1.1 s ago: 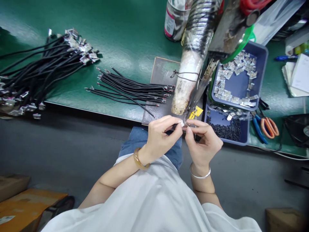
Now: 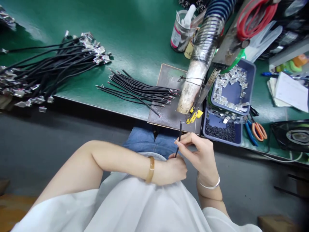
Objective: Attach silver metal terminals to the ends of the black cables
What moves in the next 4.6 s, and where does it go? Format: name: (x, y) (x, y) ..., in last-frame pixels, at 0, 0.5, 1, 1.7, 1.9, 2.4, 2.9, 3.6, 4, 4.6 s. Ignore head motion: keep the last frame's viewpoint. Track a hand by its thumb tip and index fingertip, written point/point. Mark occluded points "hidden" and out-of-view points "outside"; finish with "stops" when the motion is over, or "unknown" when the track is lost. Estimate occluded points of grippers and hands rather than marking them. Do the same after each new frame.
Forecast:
black cable: (178, 148) (179, 139) (169, 138) (167, 139) (167, 138) (167, 138) (167, 136) stops
left hand: (175, 169)/(174, 172) (184, 132)/(182, 136) (184, 137)/(180, 141) (181, 134)/(178, 139) (180, 133)/(179, 139) (179, 133)/(178, 138) (177, 134)/(178, 139) (180, 133)/(177, 137) (182, 136)/(180, 139) (183, 133)/(182, 135)
right hand: (178, 142)/(181, 147) (178, 144)/(181, 150) (188, 133)/(186, 139) (188, 131)/(185, 138) (187, 132)/(185, 136) (186, 133)/(183, 133) (187, 136)/(185, 135) stops

